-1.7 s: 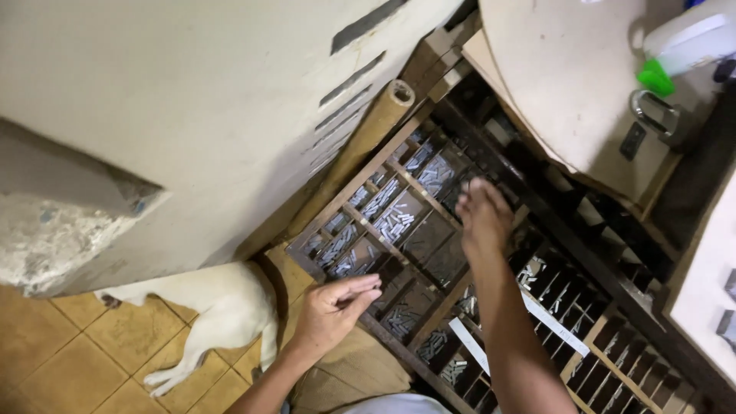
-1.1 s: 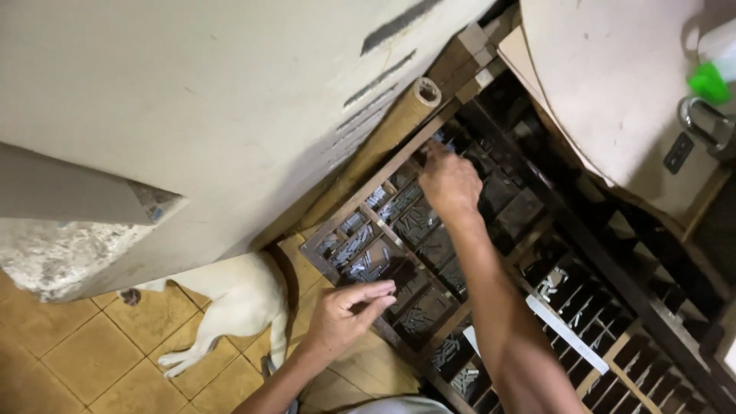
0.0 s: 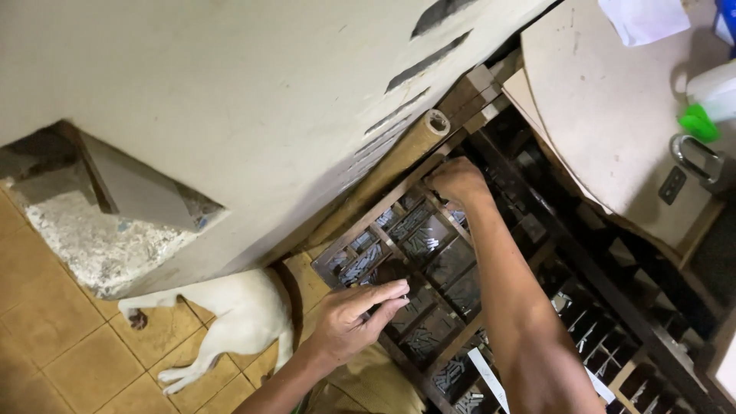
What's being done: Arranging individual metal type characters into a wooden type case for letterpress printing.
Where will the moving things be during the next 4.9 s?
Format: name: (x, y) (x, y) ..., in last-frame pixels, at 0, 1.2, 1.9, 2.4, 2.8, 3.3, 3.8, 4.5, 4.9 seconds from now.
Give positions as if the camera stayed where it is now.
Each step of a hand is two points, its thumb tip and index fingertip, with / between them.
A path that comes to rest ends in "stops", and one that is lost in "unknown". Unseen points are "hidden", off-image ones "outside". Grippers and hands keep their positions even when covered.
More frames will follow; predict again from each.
small stack of metal type: (405, 294) (442, 307) (424, 303) (397, 293) (396, 289) (390, 282) (396, 279) (397, 273) (378, 271)
left hand: (405, 305)/(402, 286) (424, 318)/(440, 307) (417, 312)/(426, 299) (398, 300)/(401, 287) (396, 293)/(401, 283) (389, 289)/(395, 276) (396, 284)/(400, 273) (400, 284)/(399, 263) (374, 278)/(380, 264)
right hand: (430, 183)/(435, 188) (447, 321)/(448, 288) (459, 266)/(446, 266) (421, 189)/(427, 180) (435, 194)/(430, 184) (444, 181)/(446, 191) (446, 192)/(439, 186) (440, 178)/(435, 179) (475, 214)/(468, 196)

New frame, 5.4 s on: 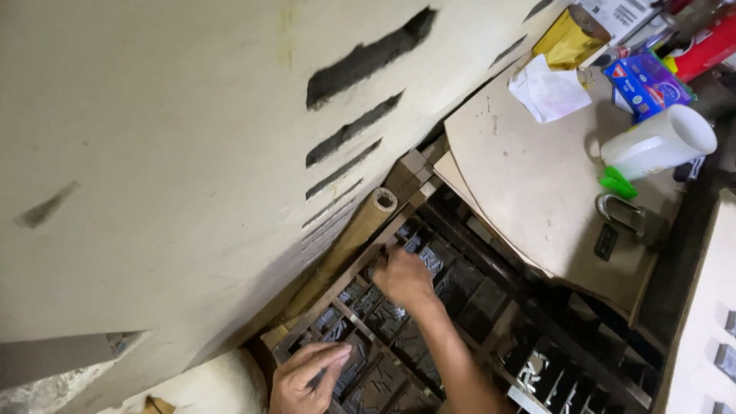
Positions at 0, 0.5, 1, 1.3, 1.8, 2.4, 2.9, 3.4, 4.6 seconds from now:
small stack of metal type: (346, 355) (350, 355) (334, 319) stops
small metal type piece: hidden hidden (421, 336) (422, 336) (411, 288) hidden hidden hidden hidden
left hand: (345, 359)/(351, 347) (351, 366)/(353, 345) (334, 323)/(333, 313) stops
right hand: (378, 267)/(381, 265) (382, 257)/(390, 246) (434, 341)/(426, 328) (428, 341)/(424, 329) (412, 301)/(411, 293) (409, 256)/(399, 257) (408, 266)/(406, 278) (429, 289)/(425, 285) (412, 236)/(413, 227)

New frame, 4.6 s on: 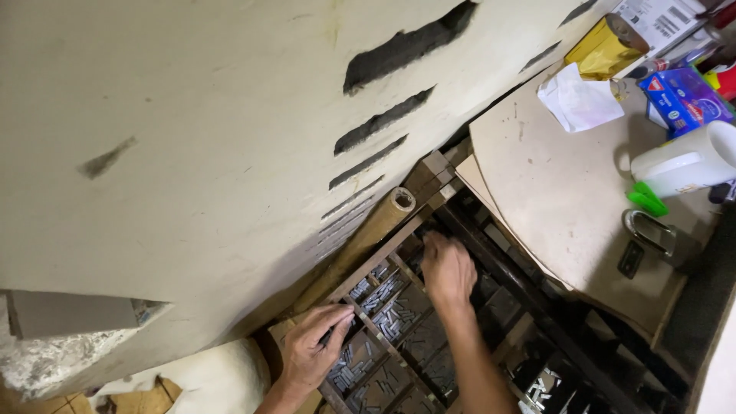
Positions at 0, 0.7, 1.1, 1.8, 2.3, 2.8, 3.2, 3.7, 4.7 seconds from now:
small stack of metal type: (350, 313) (365, 338) (367, 341) (370, 353) outside outside outside outside outside
left hand: (351, 322)/(351, 308) (372, 348)/(360, 326) (371, 351)/(363, 330) (369, 360)/(368, 344) outside outside outside outside outside
right hand: (430, 240)/(431, 231) (440, 241)/(435, 232) (438, 236)/(434, 232) (415, 343)/(405, 350) outside outside outside outside outside

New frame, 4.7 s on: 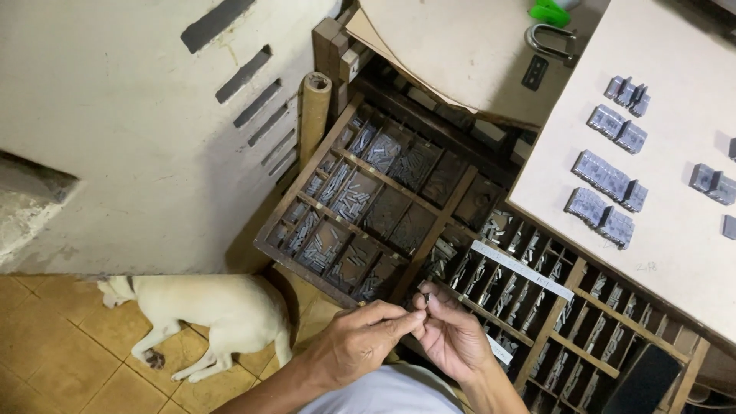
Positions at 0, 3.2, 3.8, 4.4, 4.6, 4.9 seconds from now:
small stack of metal type: (419, 317) hidden (279, 208) (275, 215) (275, 215) (307, 216)
left hand: (403, 330)/(422, 314) (338, 263)/(354, 255) (279, 212)/(284, 204) (278, 220)/(277, 210) (278, 223)/(275, 209) (311, 227)/(309, 205)
right hand: (429, 303)/(425, 288) (373, 123)/(373, 130) (384, 135)/(383, 117) (369, 133)/(376, 123) (362, 121)/(371, 127) (357, 169)/(354, 172)

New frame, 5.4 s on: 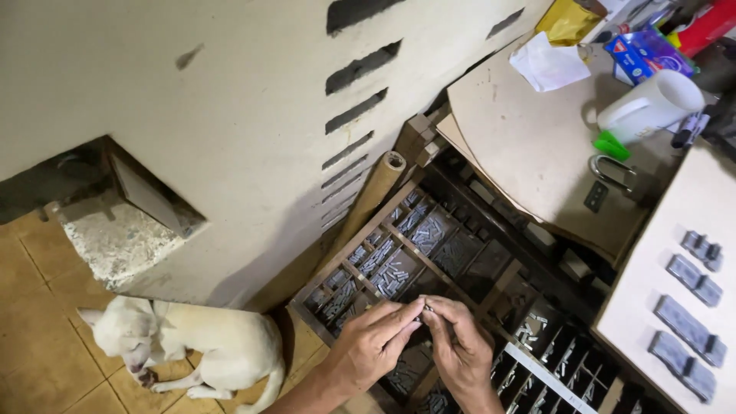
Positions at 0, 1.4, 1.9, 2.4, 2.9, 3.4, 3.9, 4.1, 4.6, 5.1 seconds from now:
small stack of metal type: (419, 313) (409, 326) (403, 329) (386, 313) (359, 287) stops
small metal type piece: (427, 307) (447, 307) (409, 318) (389, 305) hidden hidden hidden hidden hidden hidden
left hand: (417, 327)/(421, 298) (403, 334)/(413, 314) (393, 331)/(407, 332) (387, 321)/(388, 309) (359, 296)/(362, 280) stops
right hand: (425, 318)/(424, 303) (451, 313)/(444, 301) (425, 316)/(417, 316) (393, 313)/(393, 309) (425, 225)/(427, 218) (423, 211)/(420, 208) (413, 207)/(415, 209) (413, 212)/(408, 205) (409, 209)/(420, 197) (405, 214)/(420, 196)

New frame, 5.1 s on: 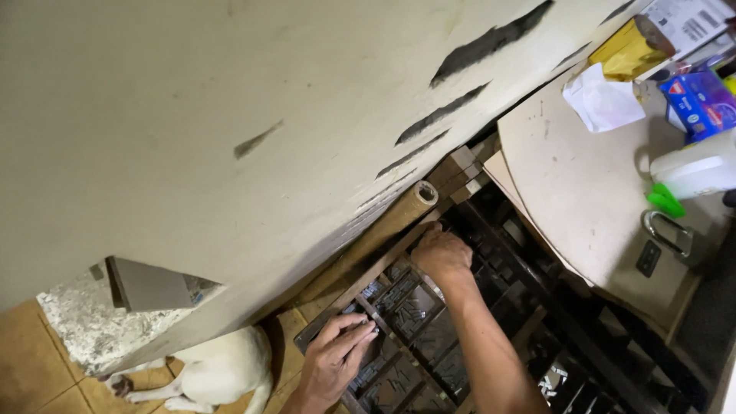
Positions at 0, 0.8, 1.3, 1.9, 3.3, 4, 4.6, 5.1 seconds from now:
small stack of metal type: (374, 329) (370, 331) (366, 330) (422, 354) (395, 344) (381, 340) (382, 342) (386, 320)
small metal type piece: hidden (434, 263) (456, 343) (422, 360) (461, 358) (469, 353) (443, 330) (446, 243)
left hand: (370, 340)/(373, 321) (369, 340)/(370, 322) (366, 338)/(366, 323) (418, 360)/(419, 344) (396, 353)/(396, 341) (382, 352)/(383, 335) (381, 349)/(383, 338) (390, 323)/(392, 312)
right hand: (421, 248)/(438, 227) (436, 267)/(430, 263) (453, 348)/(448, 338) (425, 367)/(417, 353) (464, 369)/(462, 353) (474, 362)/(468, 354) (450, 332)/(446, 330) (450, 250)/(450, 241)

